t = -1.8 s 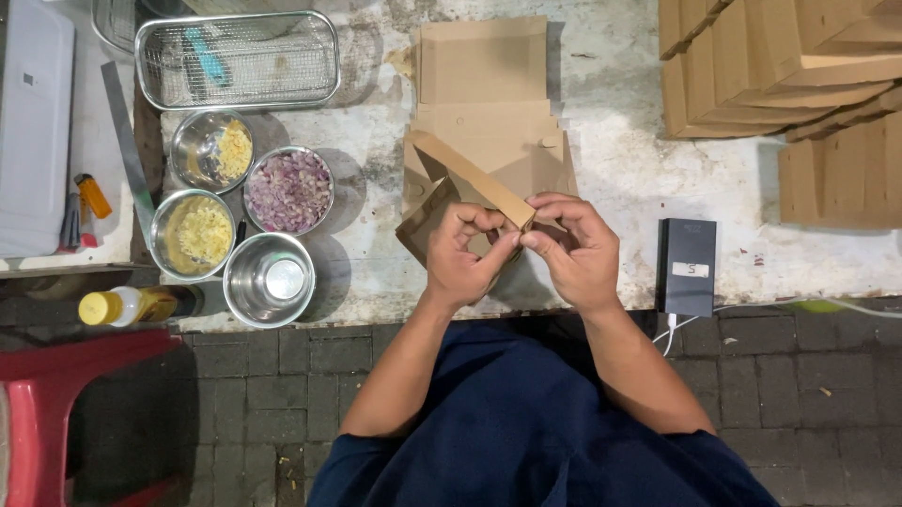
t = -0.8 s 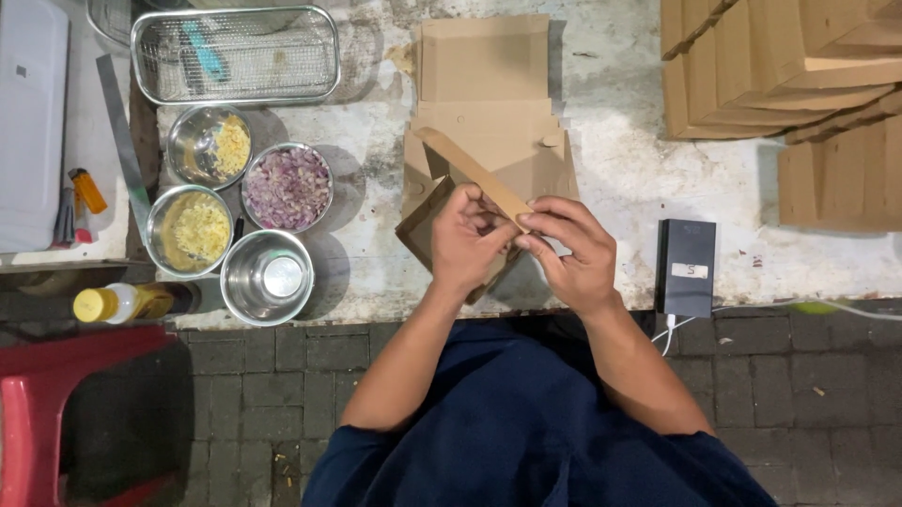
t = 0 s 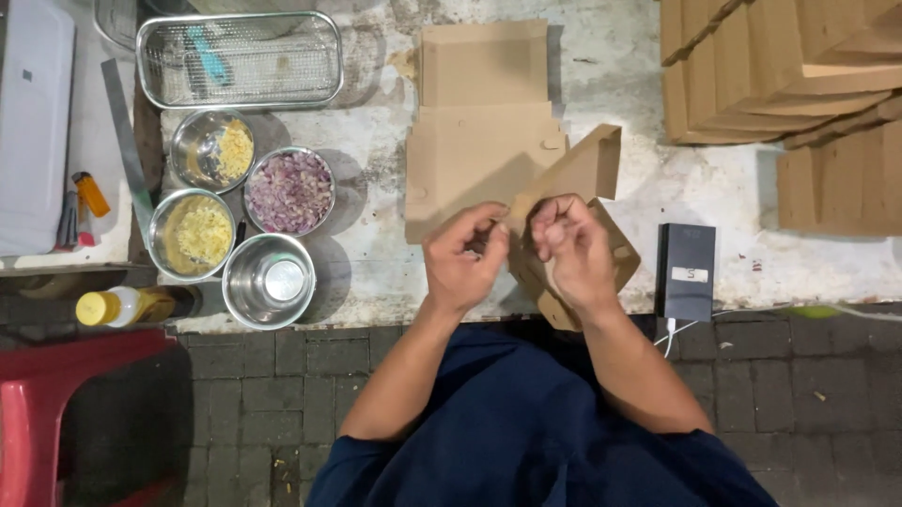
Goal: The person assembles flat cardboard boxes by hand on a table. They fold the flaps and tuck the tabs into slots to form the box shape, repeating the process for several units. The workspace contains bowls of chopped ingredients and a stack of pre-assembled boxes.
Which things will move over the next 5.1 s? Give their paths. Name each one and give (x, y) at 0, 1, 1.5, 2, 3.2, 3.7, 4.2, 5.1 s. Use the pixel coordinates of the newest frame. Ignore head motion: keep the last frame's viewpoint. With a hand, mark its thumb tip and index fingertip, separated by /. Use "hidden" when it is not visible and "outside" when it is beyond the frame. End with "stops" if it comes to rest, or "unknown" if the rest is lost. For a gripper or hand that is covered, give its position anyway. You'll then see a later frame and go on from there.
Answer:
brown cardboard box: (578, 218) (585, 214) (586, 213) (515, 203) (503, 187) (811, 190) hidden hidden
brown cardboard box: (483, 134) (483, 134) (483, 134) (483, 134) (483, 134) (483, 134) (483, 134) (532, 50)
left hand: (502, 226)/(503, 214) (537, 229)/(535, 229) (541, 235)/(550, 224) (463, 202)/(452, 204) (507, 238)/(512, 222) (560, 312)/(584, 289) (533, 284)/(546, 263) (391, 260)/(389, 248)
right hand: (552, 226)/(542, 219) (548, 227)/(545, 232) (549, 226)/(555, 206) (561, 239)/(584, 198) (514, 245)/(543, 210) (832, 268)/outside unknown

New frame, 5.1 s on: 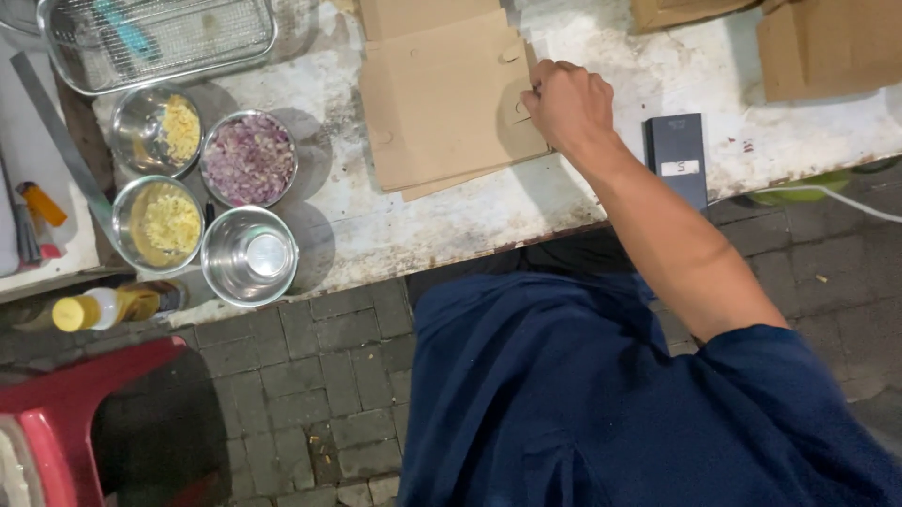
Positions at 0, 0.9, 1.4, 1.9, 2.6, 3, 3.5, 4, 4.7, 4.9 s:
brown cardboard box: (444, 77) (419, 118) (419, 155) (424, 159) (429, 160) (427, 161) (428, 159) (443, 155) stops
left hand: (357, 303)/(352, 291) (459, 318)/(446, 310) (481, 269)/(466, 264) (462, 244)/(454, 242) (468, 247)/(459, 234) (470, 250)/(461, 231) (476, 244)/(469, 227) (472, 237)/(474, 218) (406, 234)/(401, 224) (411, 230)/(403, 211)
right hand: (534, 98)/(544, 100) (497, 138)/(499, 124) (502, 180)/(509, 171) (491, 227)/(497, 206) (486, 238)/(497, 223) (484, 238)/(494, 222) (483, 237)/(492, 222) (475, 242)/(485, 231) (520, 192)/(530, 173) (455, 266)/(458, 253)

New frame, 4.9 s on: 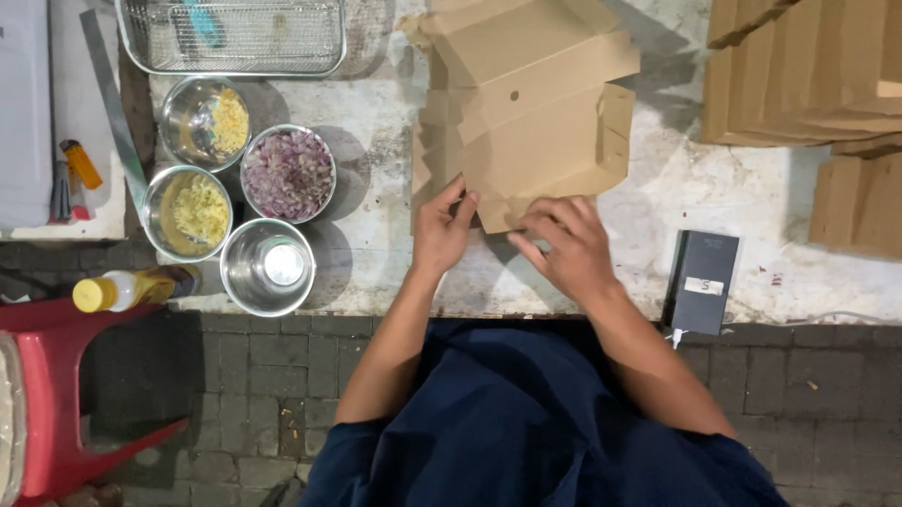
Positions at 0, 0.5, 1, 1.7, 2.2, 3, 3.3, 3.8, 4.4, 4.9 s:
brown cardboard box: (536, 113) (526, 106) (541, 103) (540, 123) (540, 149) (508, 155) (505, 156) (503, 158) (498, 153) (555, 136)
left hand: (478, 188)/(474, 167) (482, 198)/(476, 176) (512, 210)/(500, 185) (513, 213)/(501, 187) (464, 218)/(463, 200) (545, 153)/(544, 146) (555, 187)/(549, 179) (561, 199)/(561, 190) (557, 197)/(562, 184) (486, 183)/(445, 158)
right hand: (515, 234)/(524, 221) (519, 225)/(521, 220) (528, 214)/(534, 206) (521, 241)/(504, 205) (587, 201)/(625, 168) (581, 188)/(580, 190) (582, 180)/(581, 187) (575, 182)/(570, 188) (560, 189)/(560, 165) (612, 180)/(595, 173)

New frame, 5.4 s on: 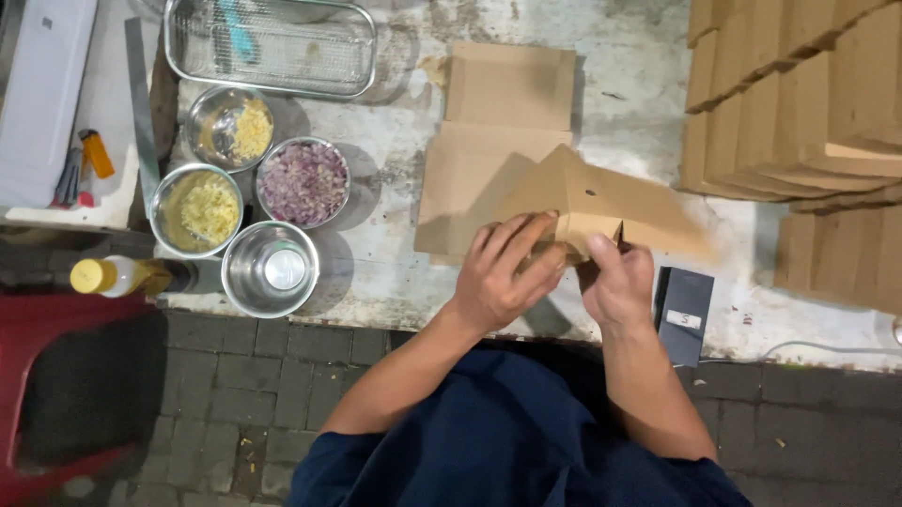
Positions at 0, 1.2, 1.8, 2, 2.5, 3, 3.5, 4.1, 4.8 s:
brown cardboard box: (592, 214) (595, 262) (602, 271) (594, 249) (555, 249) (565, 221) (545, 208) (527, 212) (521, 214)
left hand: (566, 263)/(566, 246) (550, 233)/(546, 237) (546, 249)/(541, 256) (525, 235)/(515, 233) (506, 228)/(501, 201) (518, 205)/(495, 170) (563, 239)/(564, 233) (560, 250)/(561, 249) (558, 258)/(568, 252)
right hand: (582, 236)/(586, 214) (588, 233)/(585, 221) (605, 239)/(627, 230) (606, 242)/(635, 233) (627, 244)/(611, 199) (593, 240)/(632, 226) (581, 255)/(587, 249) (571, 256)/(579, 255) (569, 259)/(590, 243)

